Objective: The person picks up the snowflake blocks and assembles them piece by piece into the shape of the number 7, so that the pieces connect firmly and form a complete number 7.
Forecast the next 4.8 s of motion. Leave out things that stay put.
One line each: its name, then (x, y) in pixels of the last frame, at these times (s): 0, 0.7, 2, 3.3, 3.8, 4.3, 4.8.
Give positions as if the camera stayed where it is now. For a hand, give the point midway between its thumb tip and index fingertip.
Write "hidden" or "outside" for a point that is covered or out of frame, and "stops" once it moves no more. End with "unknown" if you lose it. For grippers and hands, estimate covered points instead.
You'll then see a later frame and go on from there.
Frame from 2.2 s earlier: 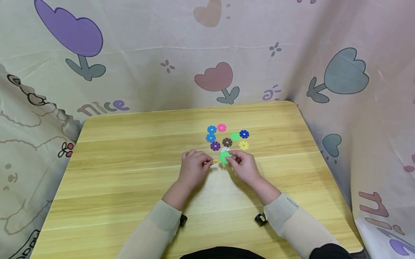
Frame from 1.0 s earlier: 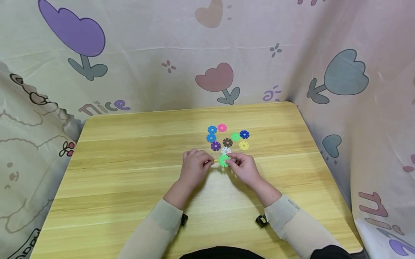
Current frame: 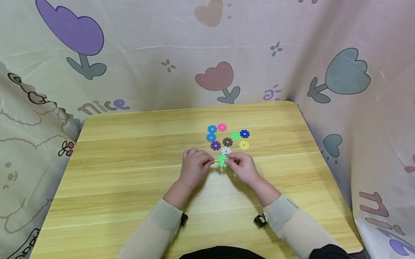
orange, purple, pink and yellow snowflake block chain: (216, 162) (216, 161) (212, 163) (217, 181) stops
right hand: (222, 160) (222, 160) (221, 159) (237, 143) (241, 143) stops

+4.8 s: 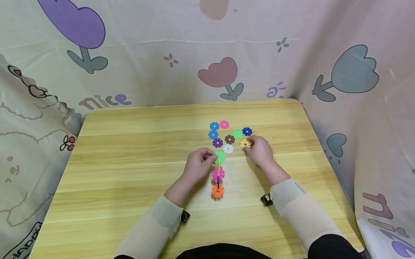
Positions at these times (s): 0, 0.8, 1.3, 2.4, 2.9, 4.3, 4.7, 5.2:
yellow snowflake block: (245, 144) (239, 152) (235, 152) (229, 155) (228, 157) (227, 158) stops
right hand: (243, 144) (238, 152) (235, 155) (228, 158) (226, 159) (225, 160) stops

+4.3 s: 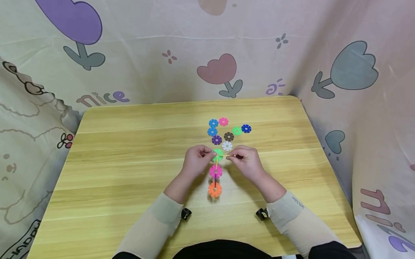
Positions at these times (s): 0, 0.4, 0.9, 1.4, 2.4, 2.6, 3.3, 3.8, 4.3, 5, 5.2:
orange, purple, pink and yellow snowflake block chain: (216, 176) (215, 176) (215, 178) (212, 179) (207, 178) (207, 178) (207, 178) (208, 177) stops
yellow snowflake block: (226, 155) (226, 156) (224, 157) (221, 159) (211, 159) (211, 159) (211, 158) (211, 157) stops
left hand: (211, 155) (211, 154) (218, 158) (216, 160) (211, 160) stops
right hand: (224, 158) (224, 159) (223, 159) (220, 160) (225, 147) (224, 148) (225, 147) (225, 147) (225, 147) (225, 151) (225, 151)

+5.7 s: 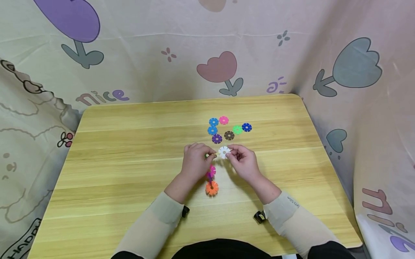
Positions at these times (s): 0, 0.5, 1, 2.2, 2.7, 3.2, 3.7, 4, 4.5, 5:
right hand: (223, 152) (223, 153) (223, 152) (225, 149) (243, 130) (247, 125) (244, 125) (244, 125) (247, 126) (241, 130)

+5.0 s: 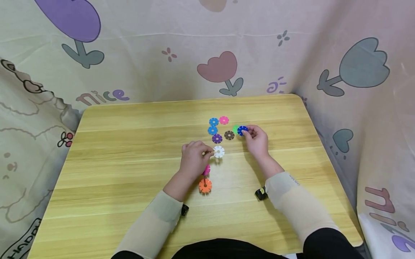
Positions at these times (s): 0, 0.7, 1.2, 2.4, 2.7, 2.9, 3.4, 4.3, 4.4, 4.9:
orange, purple, pink and yellow snowflake block chain: (206, 172) (207, 172) (207, 172) (205, 172) (205, 174) (206, 175) (205, 179) (196, 189) stops
dark blue snowflake block: (243, 130) (232, 143) (229, 147) (227, 148) (227, 150) (227, 151) (224, 154) (218, 155) stops
right hand: (241, 130) (231, 144) (227, 148) (226, 150) (225, 152) (226, 153) (223, 155) (231, 146) (234, 142) (239, 127)

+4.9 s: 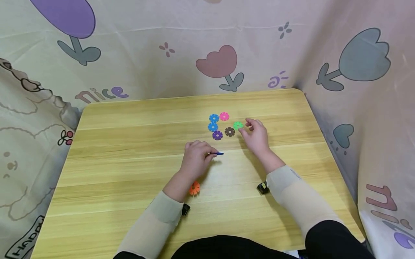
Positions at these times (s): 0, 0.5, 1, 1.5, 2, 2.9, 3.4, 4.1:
green snowflake block: (238, 125) (238, 125) (238, 125) (240, 125) (239, 129) (230, 145) (228, 147) (226, 149)
right hand: (239, 124) (236, 125) (236, 125) (238, 125) (237, 128) (229, 143) (227, 146) (225, 148)

